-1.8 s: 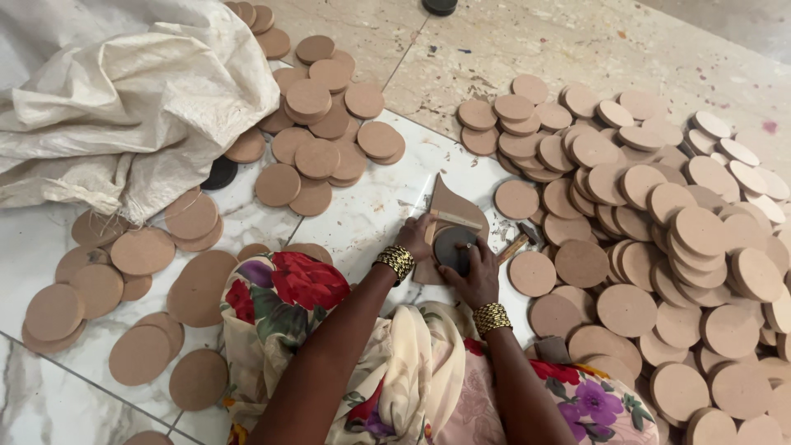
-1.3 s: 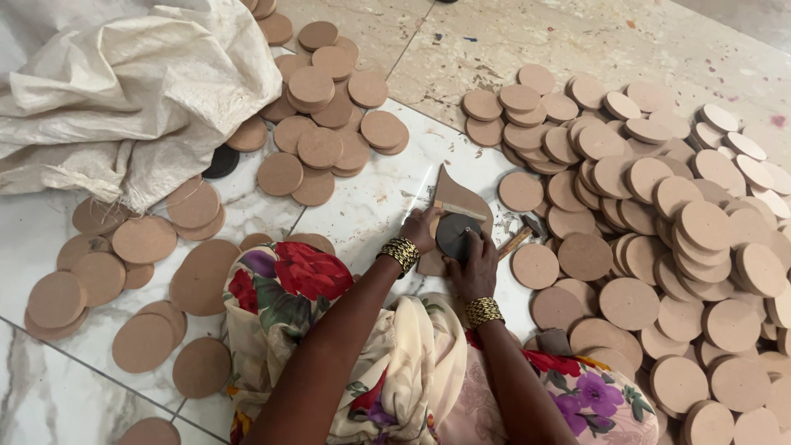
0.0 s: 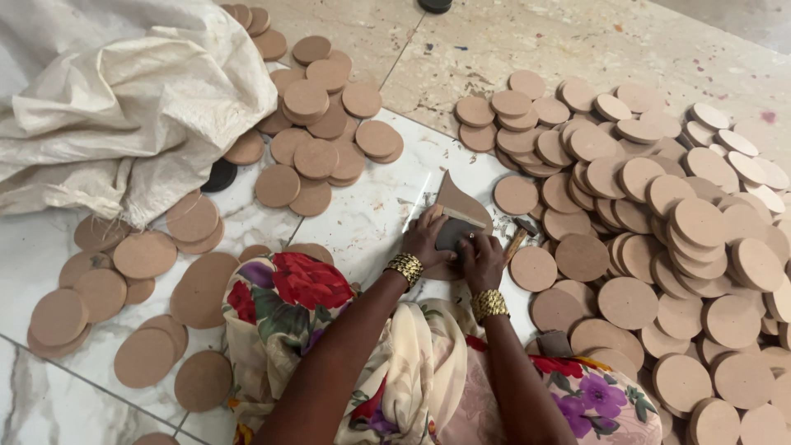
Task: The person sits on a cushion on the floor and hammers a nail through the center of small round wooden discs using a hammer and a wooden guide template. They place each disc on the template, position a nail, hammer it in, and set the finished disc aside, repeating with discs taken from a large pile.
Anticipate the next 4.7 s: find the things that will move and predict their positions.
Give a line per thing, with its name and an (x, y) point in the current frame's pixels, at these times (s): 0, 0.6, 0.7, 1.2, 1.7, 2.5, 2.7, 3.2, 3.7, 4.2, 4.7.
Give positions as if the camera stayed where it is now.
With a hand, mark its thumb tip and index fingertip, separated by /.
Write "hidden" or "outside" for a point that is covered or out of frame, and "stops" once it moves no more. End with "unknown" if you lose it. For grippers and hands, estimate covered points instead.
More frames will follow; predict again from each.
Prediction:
small hammer with wooden handle: (517, 240) (517, 240) (517, 240) (517, 240) (517, 240) (517, 240) (517, 240) (517, 240) (516, 241) (490, 240) (482, 238)
left hand: (454, 252)/(446, 210) (433, 225)/(434, 200) (441, 225)/(444, 204) (466, 229)/(467, 223) stops
right hand: (462, 243)/(470, 232) (454, 257)/(477, 224) (454, 256)/(476, 224) (453, 256)/(476, 225) (452, 255)/(476, 226) (451, 254)/(476, 225) (451, 255)/(476, 226) (451, 254)/(475, 226) (492, 264)/(516, 260) (491, 269)/(497, 252) (494, 262)/(490, 251)

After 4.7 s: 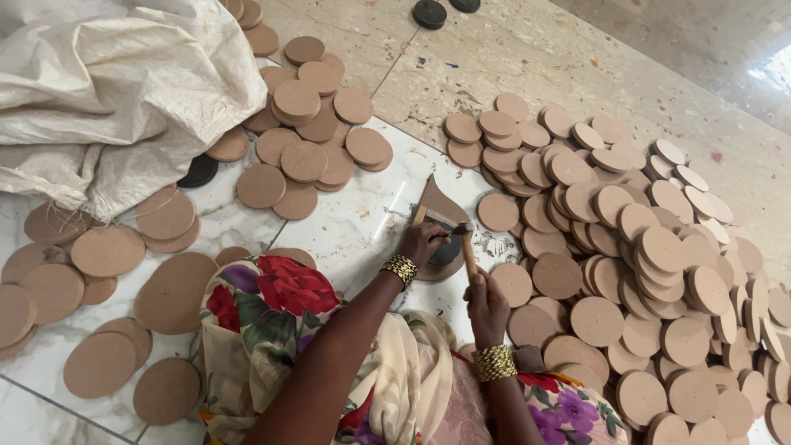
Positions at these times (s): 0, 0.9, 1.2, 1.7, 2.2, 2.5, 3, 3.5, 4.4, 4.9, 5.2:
black round template disc: (442, 246) (441, 246) (442, 246) (442, 247) (442, 247) (437, 243) (456, 249) (454, 261) stops
small hammer with wooden handle: (468, 253) (510, 233) (490, 249) (506, 237) (495, 256) stops
metal nail: (446, 239) (447, 240) (448, 239) (447, 240) (448, 236) (445, 238) (465, 248) (462, 250) (456, 253) stops
round wooden disc: hidden hidden hidden hidden hidden hidden (441, 245) (427, 228) hidden hidden hidden
left hand: (451, 239)/(446, 234) (452, 240)/(447, 235) (450, 240)/(445, 234) (451, 239)/(445, 235) (450, 238)/(450, 227) (419, 205)/(420, 201) (447, 214)/(460, 218) (397, 186)/(453, 212) (425, 205)/(432, 215) (374, 179)/(388, 193) (343, 171)/(336, 181)
right hand: (478, 277)/(473, 265) (500, 268)/(519, 246) (476, 268)/(488, 243) (496, 271)/(516, 251) (492, 275)/(495, 264) (428, 264)/(458, 232) (445, 262)/(460, 249) (459, 260)/(470, 248) (623, 244)/(633, 264) (440, 201)/(438, 195) (380, 158)/(384, 158)

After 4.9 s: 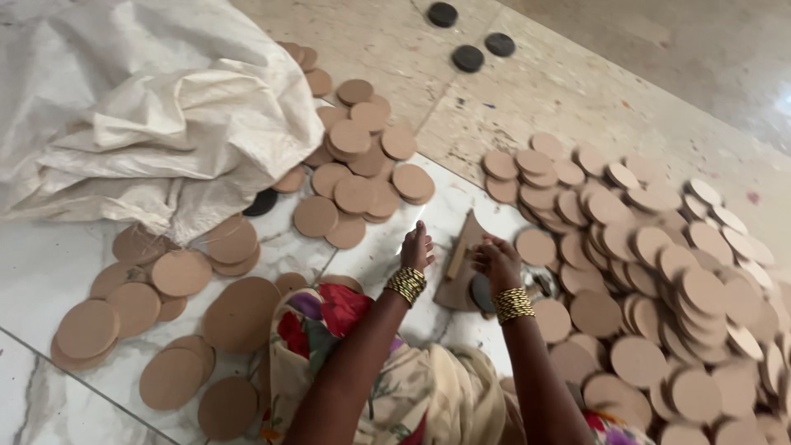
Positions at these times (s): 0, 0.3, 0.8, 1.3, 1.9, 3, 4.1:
black round template disc: (487, 292) (487, 292) (487, 292) (487, 292) (487, 292) (489, 287) (501, 308)
round wooden disc: (410, 180) (410, 180) (384, 208) hidden hidden (449, 262) (475, 280)
round wooden disc: (418, 189) (418, 189) (406, 208) (426, 238) stops
round wooden disc: (350, 136) (350, 136) (350, 136) (345, 133) (396, 197) (403, 208) (403, 208)
left hand: (420, 213)/(429, 225) (391, 205)/(381, 213) (388, 209)/(369, 220) (379, 213)/(364, 221) (387, 202)/(389, 199) (442, 249)/(440, 242) (484, 262)/(480, 247)
right hand: (483, 236)/(481, 231) (427, 195)/(429, 193) (382, 192)/(393, 171) (322, 167)/(323, 119) (385, 219)/(380, 188) (465, 294)/(496, 273) (479, 311)/(504, 305)

